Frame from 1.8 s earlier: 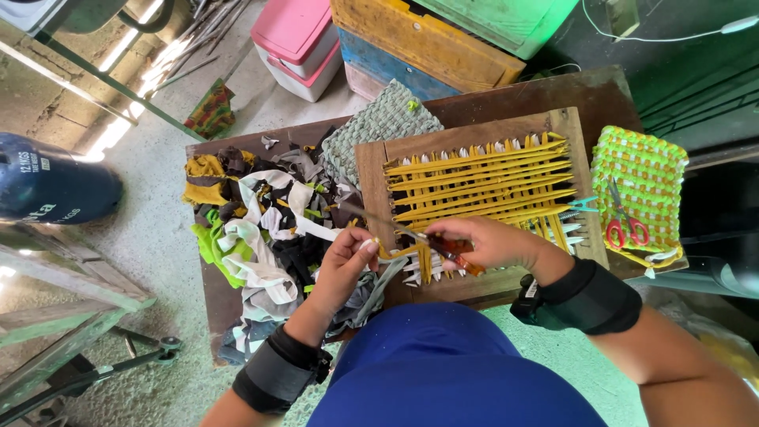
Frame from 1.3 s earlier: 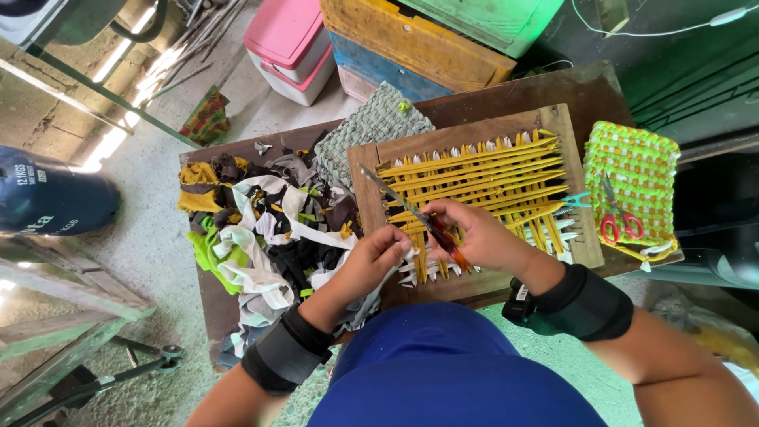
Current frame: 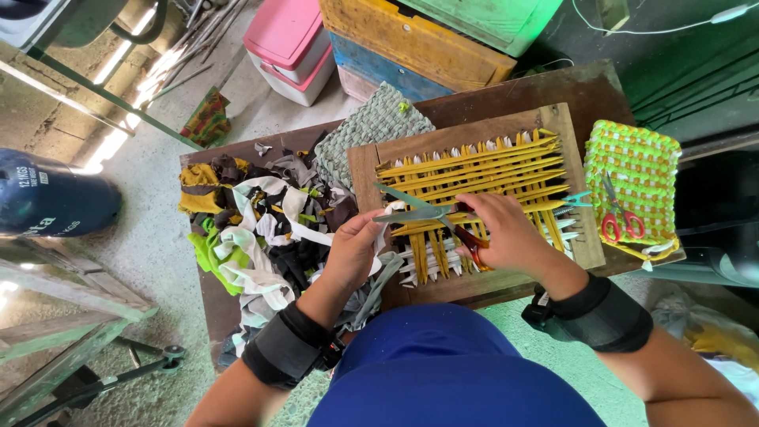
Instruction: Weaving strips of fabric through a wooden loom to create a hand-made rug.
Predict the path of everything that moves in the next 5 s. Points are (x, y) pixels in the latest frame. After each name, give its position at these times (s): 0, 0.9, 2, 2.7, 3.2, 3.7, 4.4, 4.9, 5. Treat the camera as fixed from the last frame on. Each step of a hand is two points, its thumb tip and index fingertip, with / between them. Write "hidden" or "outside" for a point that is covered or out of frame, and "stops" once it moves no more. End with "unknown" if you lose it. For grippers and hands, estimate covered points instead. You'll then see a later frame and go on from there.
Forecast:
large orange-handled scissors: (439, 216) (439, 239) (408, 220) (621, 193) (551, 204) (409, 190) (325, 221) (309, 207) (309, 207)
yellow fabric strip: (415, 228) (413, 234) (397, 251) (459, 238) (457, 237) (440, 261) (417, 283) (408, 263) (411, 265)
white fabric strip: (311, 232) (306, 231) (305, 232) (318, 232) (322, 230) (319, 238) (333, 266) stops
left hand: (378, 221)/(388, 213) (374, 228)/(381, 222) (351, 251)/(358, 254) (384, 270)/(385, 261) (382, 263)/(380, 260) (383, 292)/(378, 290) (379, 305)/(390, 294) (345, 284)/(342, 283) (356, 283)/(352, 282)
right hand: (453, 259)/(455, 200) (447, 271)/(434, 235) (418, 260)/(420, 230) (624, 215)/(637, 204) (570, 248)/(570, 241) (450, 204)/(456, 202) (341, 227)/(337, 220) (459, 262)/(451, 250) (462, 266)/(454, 254)

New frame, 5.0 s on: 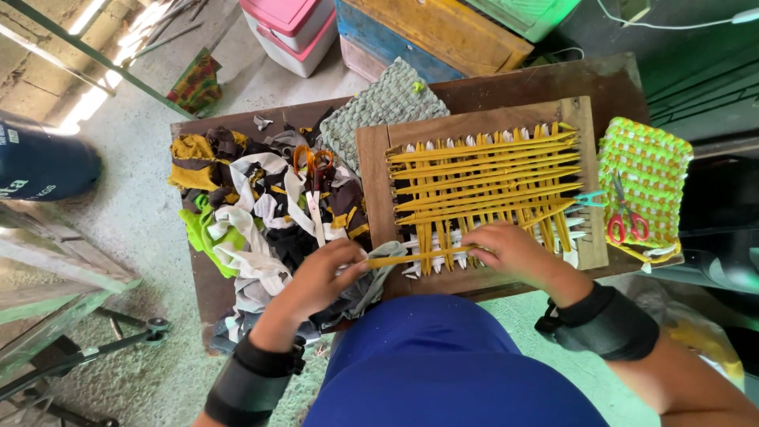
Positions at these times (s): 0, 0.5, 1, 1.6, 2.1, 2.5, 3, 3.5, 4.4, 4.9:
yellow fabric strip: (421, 255) (436, 251) (441, 251) (443, 234) (424, 234) (421, 235) (424, 236) (481, 220) stops
white fabric strip: (341, 252) (341, 252) (341, 252) (341, 252) (341, 252) (341, 252) (341, 252) (341, 252) (433, 265) (424, 225)
left hand: (364, 271)/(359, 268) (375, 267)/(378, 254) (424, 280)/(426, 230) (394, 239)/(397, 227) (378, 246)/(384, 240) (389, 244)/(393, 241) (399, 257)/(405, 241) (412, 299)/(434, 288) (373, 281)/(375, 277) (359, 201)/(355, 189)
right hand: (470, 257)/(463, 245) (462, 252)/(458, 241) (435, 252)/(434, 246) (456, 240)/(450, 232) (436, 257)/(419, 244) (431, 266)/(419, 257) (426, 256)/(410, 237) (446, 268)/(426, 262) (478, 268)/(479, 258) (504, 251)/(488, 246)

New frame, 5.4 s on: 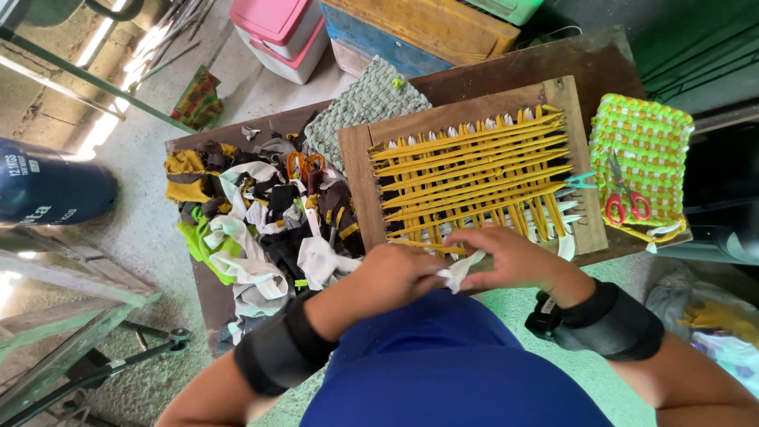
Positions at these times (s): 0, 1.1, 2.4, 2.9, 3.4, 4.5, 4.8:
white fabric strip: (458, 272) (457, 270) (491, 224) (467, 226) (497, 211) stops
left hand: (440, 285)/(445, 273) (373, 304)/(395, 293) (411, 259)/(405, 258) (379, 248)/(375, 264) (365, 247)/(361, 244) (380, 270)/(381, 269) (387, 273)/(387, 271)
right hand: (458, 286)/(447, 248) (526, 229)/(511, 204) (573, 189)/(575, 187) (484, 239)/(478, 225) (417, 255)/(404, 248) (404, 259)/(402, 255) (411, 262)/(392, 256)

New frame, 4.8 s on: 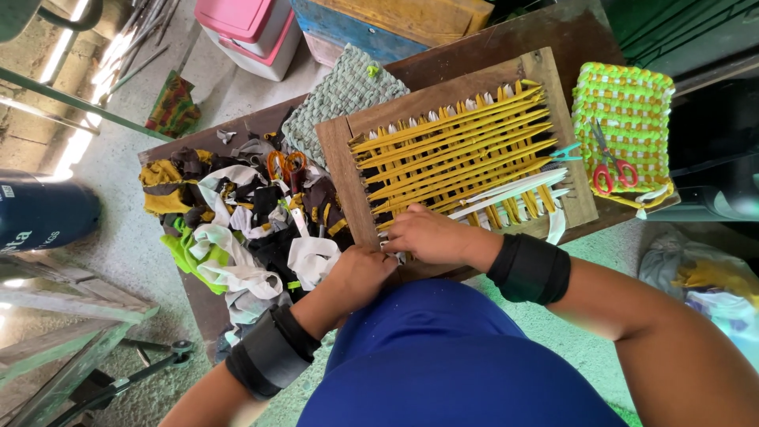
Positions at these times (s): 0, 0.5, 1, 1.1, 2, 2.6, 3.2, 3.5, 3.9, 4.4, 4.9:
white fabric strip: (492, 197) (497, 196) (492, 199) (485, 201) (510, 206) (487, 201) (480, 214) (481, 216) (481, 208) (475, 221) (466, 220)
left hand: (384, 269)/(384, 267) (390, 275)/(389, 263) (385, 285)/(383, 283) (376, 292)/(375, 286) (438, 239)/(442, 231) (412, 215)/(416, 223) (376, 265)/(372, 272) (374, 263)/(368, 266) (371, 268)/(362, 268) (376, 284)/(366, 284) (332, 301)/(336, 300)
right hand: (407, 256)/(388, 251) (406, 251)/(389, 244) (440, 263)/(423, 265) (455, 264)/(447, 261) (584, 191)/(579, 186) (581, 184)/(581, 181) (581, 189)/(578, 183) (584, 185)/(580, 176) (453, 256)/(443, 248) (402, 279)/(394, 271) (388, 270)/(377, 265)

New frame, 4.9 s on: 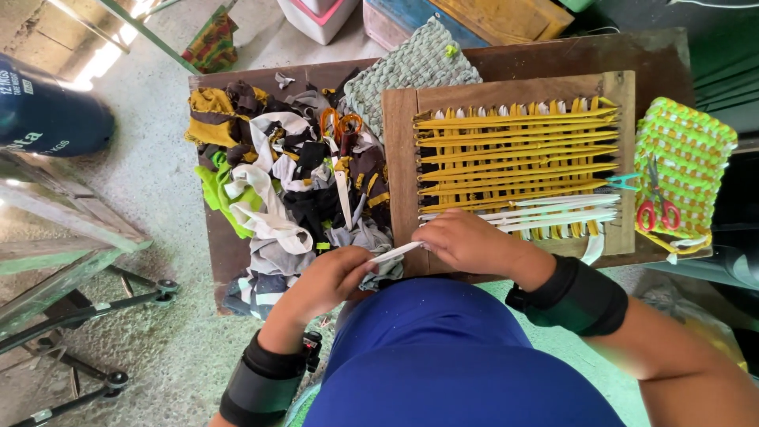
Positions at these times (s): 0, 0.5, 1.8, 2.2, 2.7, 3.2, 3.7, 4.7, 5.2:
white fabric strip: (522, 218) (520, 211) (538, 207) (558, 202) (561, 198) (565, 203) (559, 199) (553, 205) (556, 205)
second white fabric strip: (270, 217) (255, 187) (348, 192) (401, 206) (371, 200) (410, 235) (434, 219) (447, 224) (447, 214)
left hand: (368, 267)/(371, 267) (313, 199)/(304, 180) (390, 228)/(396, 217) (364, 212)/(372, 197) (313, 157)/(306, 158) (380, 246)/(389, 205) (425, 234)/(424, 238) (442, 232)/(439, 227) (441, 221)/(442, 202)
right hand: (428, 250)/(417, 243) (421, 247)/(426, 242) (416, 240)/(401, 197) (464, 215)/(461, 210) (469, 229)/(459, 225) (471, 226)/(464, 226) (469, 222)/(459, 219) (457, 219)/(447, 223) (462, 207)/(448, 211)

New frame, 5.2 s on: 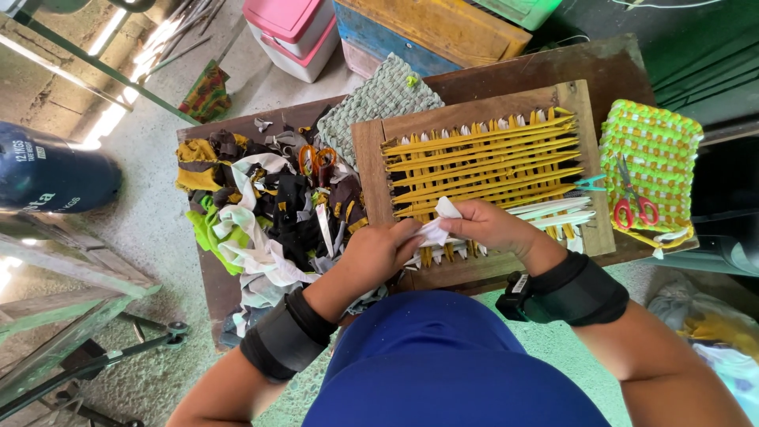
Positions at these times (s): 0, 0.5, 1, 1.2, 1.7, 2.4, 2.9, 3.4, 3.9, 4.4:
white fabric strip: (534, 215) (493, 227) (487, 228) (542, 217) (530, 214) (521, 219) (535, 212) (530, 216) stops
second white fabric strip: (429, 234) (410, 208) (353, 211) (349, 193) (360, 222) (312, 243) (314, 238) (311, 241) (313, 242) (305, 243)
left hand: (420, 243)/(419, 224) (326, 241)/(331, 240) (339, 227)/(347, 220) (417, 216)/(435, 201) (319, 199)/(315, 196) (415, 257)/(419, 215) (422, 255)/(425, 253) (419, 247)/(427, 237) (430, 244)/(433, 233) (407, 220)/(406, 212)
right hand: (443, 225)/(431, 231) (502, 178)/(488, 177) (471, 188)/(468, 182) (454, 240)/(435, 200) (446, 246)/(441, 248) (430, 258)/(428, 270) (445, 250)/(431, 234) (437, 240)/(441, 251) (437, 232)/(425, 238) (427, 222)/(423, 212)

